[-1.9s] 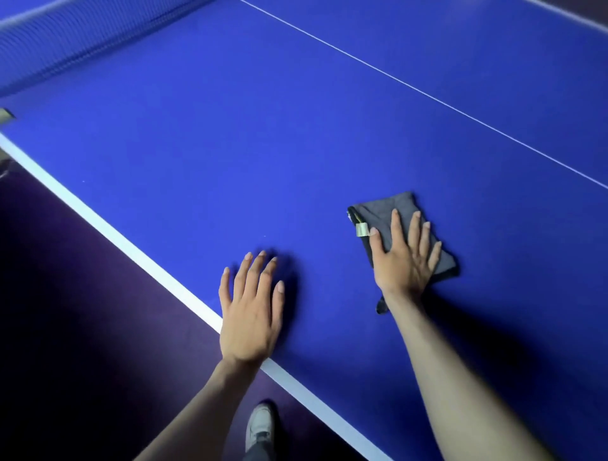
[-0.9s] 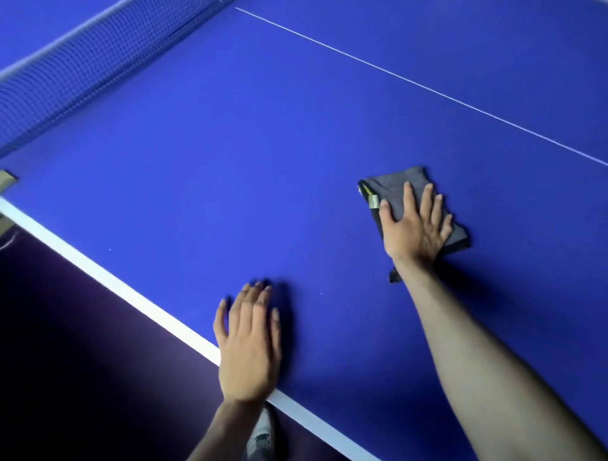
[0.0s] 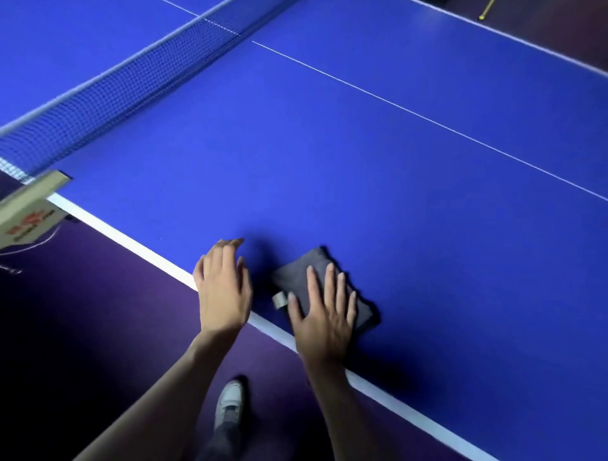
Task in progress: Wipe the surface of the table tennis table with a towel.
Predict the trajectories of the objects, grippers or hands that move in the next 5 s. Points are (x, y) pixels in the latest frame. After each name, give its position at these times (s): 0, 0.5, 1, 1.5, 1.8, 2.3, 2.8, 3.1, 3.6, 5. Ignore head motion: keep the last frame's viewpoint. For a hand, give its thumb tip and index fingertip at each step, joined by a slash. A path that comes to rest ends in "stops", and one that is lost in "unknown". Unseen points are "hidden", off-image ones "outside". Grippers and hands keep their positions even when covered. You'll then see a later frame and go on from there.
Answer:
gray folded towel: (322, 293) (339, 172) (296, 208) (241, 234) (266, 174) (264, 144) (169, 233) (194, 186) (235, 115) (197, 119)
left hand: (237, 263)/(240, 245) (230, 237)/(229, 223) (227, 232)/(229, 220) (151, 195)/(153, 183) (129, 184)/(129, 175) (132, 184)/(132, 174) (107, 198)/(106, 182) (108, 162)/(113, 146) (119, 148)/(123, 130) (67, 126)/(71, 127)
right hand: (297, 294)/(316, 272) (320, 164)/(339, 152) (276, 204)/(295, 190) (220, 236)/(243, 216) (246, 169)/(269, 156) (246, 137)/(267, 128) (138, 233)/(164, 214) (174, 179)/(196, 168) (214, 107)/(238, 98) (182, 113)/(195, 103)

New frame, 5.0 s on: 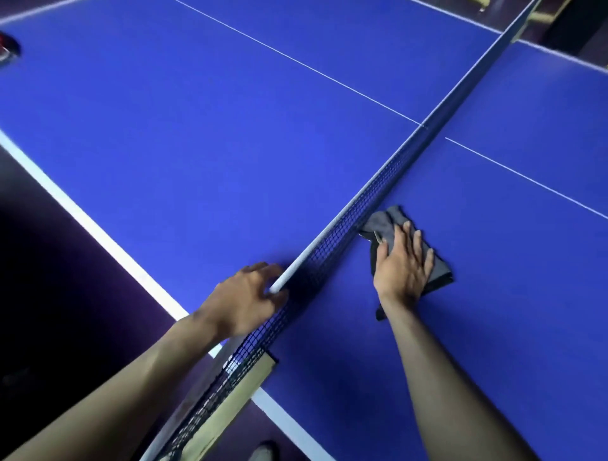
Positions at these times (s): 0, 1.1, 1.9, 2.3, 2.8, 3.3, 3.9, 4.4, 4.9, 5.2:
gray folded towel: (406, 254) outside (110, 380) (161, 283) (235, 255) (233, 300) (278, 274) (355, 200) (262, 264) (193, 286)
left hand: (284, 290)/(284, 286) outside/(169, 416) outside/(0, 274) (87, 248)/(106, 241) (153, 173)/(168, 181) (182, 198)/(198, 197) (234, 184)/(256, 173) (241, 163)/(268, 164) (243, 161)/(271, 160) (197, 160)/(219, 151)
right hand: (386, 244)/(401, 230) outside (111, 357)/(137, 346) (168, 267)/(187, 266) (247, 246)/(253, 252) (223, 284)/(257, 297) (274, 254)/(309, 253) (347, 183)/(377, 180) (259, 246)/(291, 242) (194, 268)/(227, 269)

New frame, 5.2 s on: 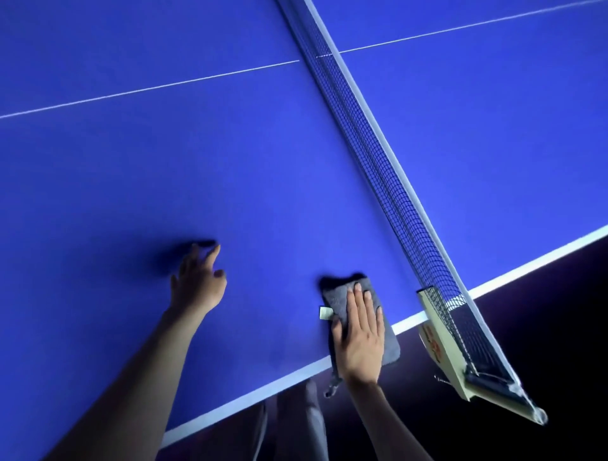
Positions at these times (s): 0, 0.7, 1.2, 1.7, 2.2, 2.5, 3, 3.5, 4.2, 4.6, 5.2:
gray folded towel: (359, 323) (306, 209) (272, 373) (250, 266) (217, 288) (187, 414) (163, 309) (140, 281) (92, 381) (73, 272) outside
left hand: (216, 271)/(213, 244) (198, 286)/(204, 250) (164, 342)/(165, 309) (124, 345)/(123, 319) (124, 345)/(119, 310) (92, 387)/(91, 347) (50, 403)/(41, 365) (40, 396)/(44, 358) outside outside outside
right hand: (340, 318)/(355, 291) (283, 206)/(294, 182) (249, 370)/(262, 337) (225, 258)/(238, 230) (190, 284)/(202, 253) (161, 416)/(175, 376) (132, 305)/(144, 272) (110, 280)/(119, 249) (62, 374)/(77, 337) (38, 269)/(52, 237) outside

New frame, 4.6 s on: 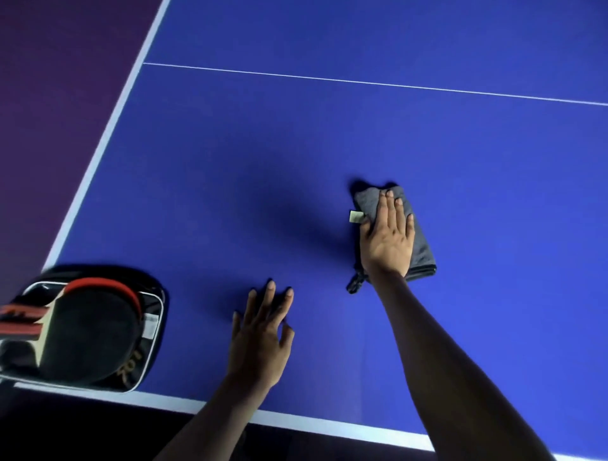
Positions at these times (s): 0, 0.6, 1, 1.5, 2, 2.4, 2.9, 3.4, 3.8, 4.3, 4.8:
gray folded towel: (392, 235) (292, 402) (299, 305) (295, 238) (198, 387) (225, 296) (233, 249) (190, 331) (181, 333) (161, 336) (128, 363)
black case with stacked paddles: (78, 333) (78, 333) (78, 333) (78, 333) (78, 333) (78, 333) (78, 333) (84, 342) (69, 348) (50, 374) outside
left hand: (287, 326)/(288, 291) (214, 327)/(225, 290) (215, 307)/(227, 289) (221, 310)/(231, 279) (141, 325)/(169, 290) (136, 326)/(161, 276) (78, 299)/(56, 251) (21, 320)/(36, 287) (20, 324)/(30, 286) (12, 367)/(83, 308) outside
right hand: (369, 220)/(387, 197) (269, 385)/(292, 355) (279, 285)/(302, 260) (273, 225)/(291, 202) (179, 372)/(209, 344) (206, 280)/(231, 254) (211, 234)/(235, 211) (170, 312)/(199, 286) (161, 312)/(192, 287) (142, 315)/(170, 290) (111, 347)/(138, 318)

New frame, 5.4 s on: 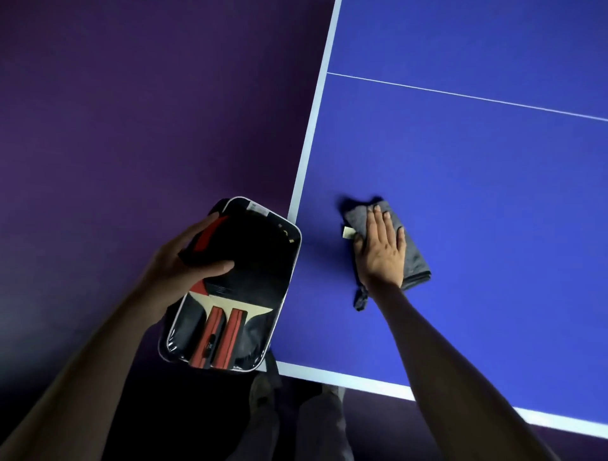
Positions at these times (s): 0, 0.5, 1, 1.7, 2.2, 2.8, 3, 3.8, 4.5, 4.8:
gray folded towel: (385, 248) (341, 339) (331, 250) (315, 231) (334, 323) (460, 328) (464, 322) (468, 290) (343, 199) (340, 142)
black case with stacked paddles: (234, 285) (215, 288) (195, 280) (187, 272) (226, 258) (311, 310) (323, 325) (322, 345) stops
left hand: (231, 267)/(219, 214) (213, 267)/(197, 211) (190, 265)/(166, 211) (178, 254)/(151, 199) (214, 245)/(194, 182) (328, 300)/(350, 257) (351, 311)/(381, 277) (371, 308)/(382, 282) (293, 167)/(291, 162) (300, 155)/(300, 155)
right hand: (362, 236)/(376, 213) (315, 331)/(323, 299) (307, 240)/(319, 217) (288, 220)/(302, 200) (312, 317)/(311, 290) (443, 307)/(459, 288) (446, 304)/(461, 283) (446, 276)/(453, 253) (320, 201)/(315, 178) (318, 138)/(319, 119)

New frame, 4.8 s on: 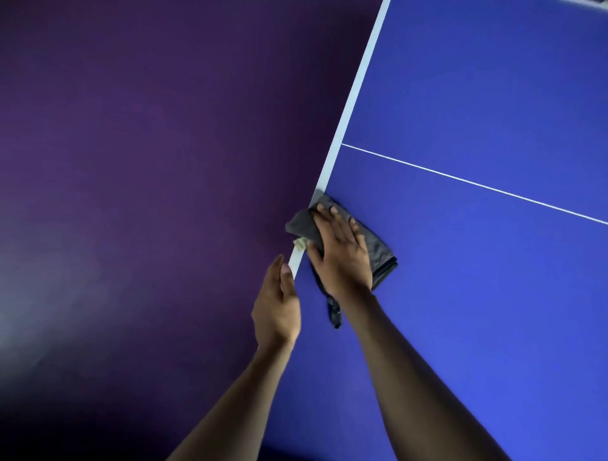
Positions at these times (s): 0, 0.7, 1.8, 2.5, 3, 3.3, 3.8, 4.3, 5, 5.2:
gray folded towel: (342, 247) (353, 249) (418, 200) (426, 396) (472, 217) (473, 229) (487, 447) (518, 282) (541, 365) outside
left hand: (284, 268)/(287, 257) (295, 272)/(291, 249) (322, 288)/(325, 264) (368, 315)/(368, 290) (372, 313)/(369, 281) (373, 310)/(368, 279) (406, 338)/(397, 307) (433, 335)/(422, 301) (435, 331)/(419, 302) (464, 371)/(456, 345)
right hand: (313, 240)/(319, 211) (327, 242)/(338, 217) (395, 186)/(413, 165) (397, 375)/(413, 343) (450, 202)/(469, 181) (451, 214)/(470, 192) (458, 425)/(474, 391) (495, 264)/(514, 242) (515, 345)/(532, 320) (531, 447)/(550, 415)

